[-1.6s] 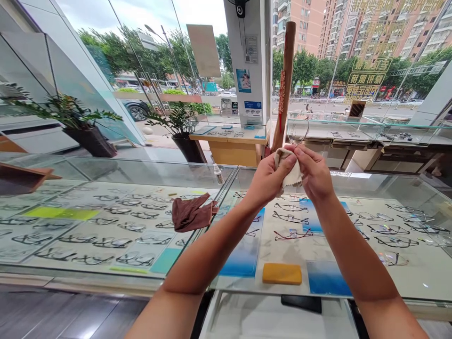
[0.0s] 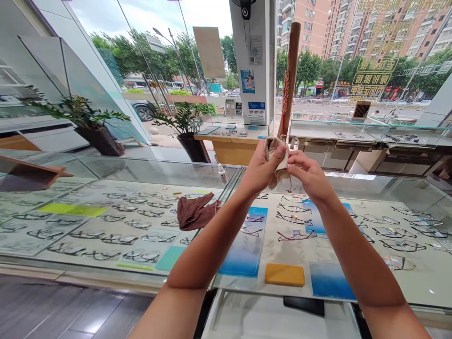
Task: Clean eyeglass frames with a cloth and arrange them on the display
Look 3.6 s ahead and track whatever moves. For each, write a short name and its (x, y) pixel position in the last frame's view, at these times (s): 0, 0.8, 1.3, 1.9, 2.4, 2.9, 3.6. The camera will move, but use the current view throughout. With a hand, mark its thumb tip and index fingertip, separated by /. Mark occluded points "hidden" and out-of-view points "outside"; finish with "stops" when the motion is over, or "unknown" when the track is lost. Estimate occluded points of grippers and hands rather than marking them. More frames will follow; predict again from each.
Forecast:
beige cleaning cloth: (278, 160) (284, 159) (282, 160) (283, 166) (277, 155) (277, 174) hidden
thin gold-rimmed eyeglasses: (290, 160) (291, 166) (293, 169) (300, 177) (292, 176) (310, 150) (307, 154)
left hand: (288, 143)/(280, 147) (290, 152)/(290, 155) (291, 156)/(286, 154) (287, 152)/(279, 154) (279, 132)/(279, 145) (285, 164)/(279, 165) (295, 238)/(290, 226)
right hand: (281, 166)/(283, 171) (283, 165)/(287, 172) (286, 169)/(291, 175) (292, 169)/(296, 173) (280, 162)/(289, 172) (311, 148)/(311, 156) (308, 156)/(308, 161)

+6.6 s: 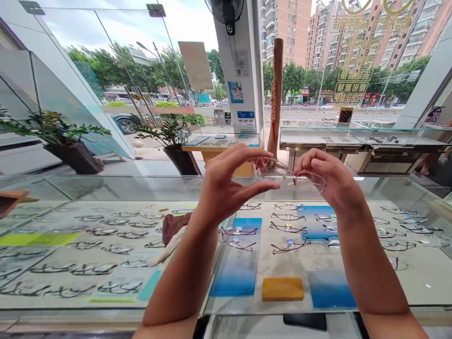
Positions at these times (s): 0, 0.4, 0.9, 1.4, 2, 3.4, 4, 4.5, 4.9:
thin gold-rimmed eyeglasses: (291, 175) (278, 154) (280, 155) (287, 155) (286, 151) (284, 147) (281, 149) (277, 146) (276, 142)
left hand: (283, 188)/(274, 159) (269, 166)/(252, 142) (272, 165)/(257, 144) (273, 168)/(263, 143) (270, 167)/(262, 140) (273, 158)/(261, 139) (273, 158)/(253, 135) (264, 156)/(247, 135) (262, 154)/(243, 127)
right hand: (305, 164)/(307, 172) (324, 148)/(323, 154) (300, 169)/(304, 143) (305, 165)/(307, 142) (308, 160)/(310, 139) (307, 157)/(313, 137) (305, 157)/(313, 135) (304, 164)/(308, 139) (308, 163)/(314, 129)

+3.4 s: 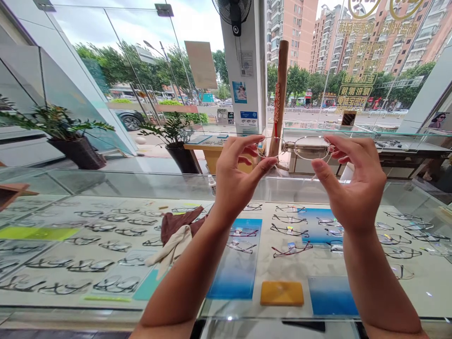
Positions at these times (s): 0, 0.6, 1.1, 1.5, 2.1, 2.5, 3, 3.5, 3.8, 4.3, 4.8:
thin gold-rimmed eyeglasses: (290, 148) (287, 150) (283, 150) (282, 146) (282, 148) (283, 151) (285, 150) (287, 150) (287, 152) (286, 157) (296, 172)
left hand: (278, 158)/(266, 139) (278, 159)/(258, 134) (269, 157)/(252, 134) (267, 154)/(249, 126) (265, 156)/(247, 129) (271, 159)/(251, 130) (270, 158)/(252, 129) (271, 158)/(253, 128) (271, 159)/(255, 128) (271, 160)/(253, 134) (275, 160)/(280, 162)
right hand: (313, 158)/(320, 138) (312, 159)/(320, 136) (310, 166)/(315, 140) (315, 164)/(323, 129) (320, 160)/(317, 136) (324, 145)/(313, 141) (325, 146)/(318, 144) (323, 149)/(318, 147) (323, 149)/(321, 148) (323, 148)/(320, 151) (290, 178)/(285, 155)

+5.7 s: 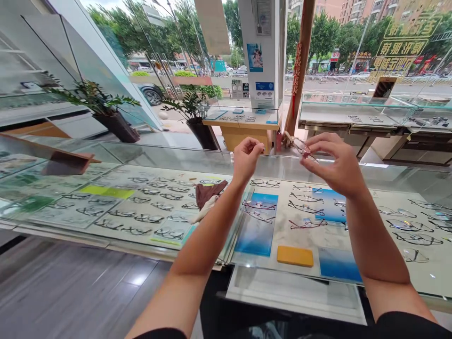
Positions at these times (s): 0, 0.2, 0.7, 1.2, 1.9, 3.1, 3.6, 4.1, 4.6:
thin gold-rimmed eyeglasses: (298, 146) (276, 171) (262, 197) stops
black-rimmed eyeglasses: (265, 184) (265, 184) (265, 184) (265, 184) (265, 183) (287, 191) (282, 194) (286, 187) (285, 191)
left hand: (264, 145)/(259, 150) (246, 162)/(245, 166) (251, 167)/(248, 170) (253, 165)/(243, 169) (251, 165)/(241, 169) (272, 189)/(268, 190) (275, 187)/(268, 192) (280, 196)/(275, 191) (266, 171)/(255, 171)
right hand: (298, 160)/(299, 159) (282, 176)/(283, 179) (267, 193)/(269, 194) (264, 195)/(268, 196) (271, 181)/(271, 185) (292, 191)/(286, 191) (288, 194)/(281, 194) (290, 191)/(283, 189) (289, 193)/(283, 194)

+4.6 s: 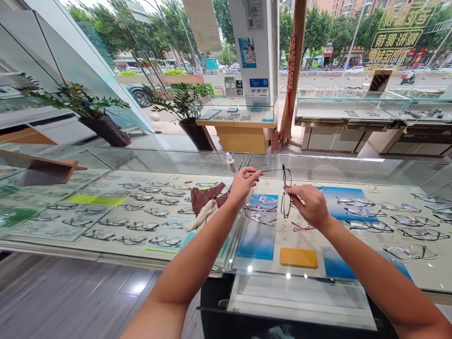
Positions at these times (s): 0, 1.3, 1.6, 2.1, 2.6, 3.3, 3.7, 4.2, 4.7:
black-rimmed eyeglasses: (286, 190) (285, 185) (292, 179) (325, 161) (321, 165) (304, 176) (295, 183) (308, 174) (309, 173)
small spray bottle: (231, 163) (231, 163) (231, 163) (231, 163) (231, 159) (278, 176) (279, 177) (284, 181) hidden
left hand: (265, 170)/(254, 171) (284, 188)/(276, 195) (278, 182)/(271, 186) (234, 161)/(231, 161) (238, 159)/(234, 156) (271, 154)/(277, 176) (287, 169)/(280, 179) (295, 177)/(286, 184) unknown
right hand: (290, 193)/(284, 194) (286, 191)/(284, 191) (299, 181)/(299, 182) (324, 166)/(323, 165) (320, 166)/(318, 167) (300, 174)/(300, 177) (292, 184)/(293, 186) (306, 172)/(306, 175) (306, 172)/(306, 174)

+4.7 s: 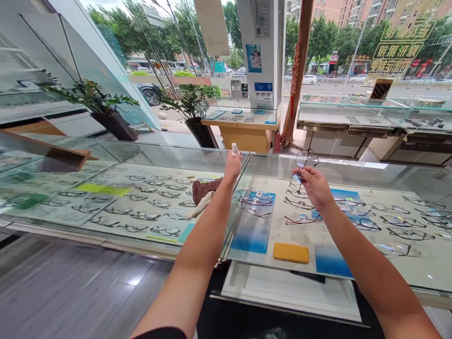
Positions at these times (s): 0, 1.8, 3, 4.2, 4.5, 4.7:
beige cleaning cloth: (202, 204) (203, 195) (293, 169) (310, 163) stops
black-rimmed eyeglasses: (302, 170) (301, 168) (312, 141) (316, 128) stops
right hand: (299, 169)/(301, 172) (300, 169)/(300, 170) (303, 141)/(304, 145) (319, 132)/(312, 138) (314, 136)/(310, 143) (317, 133)/(315, 139)

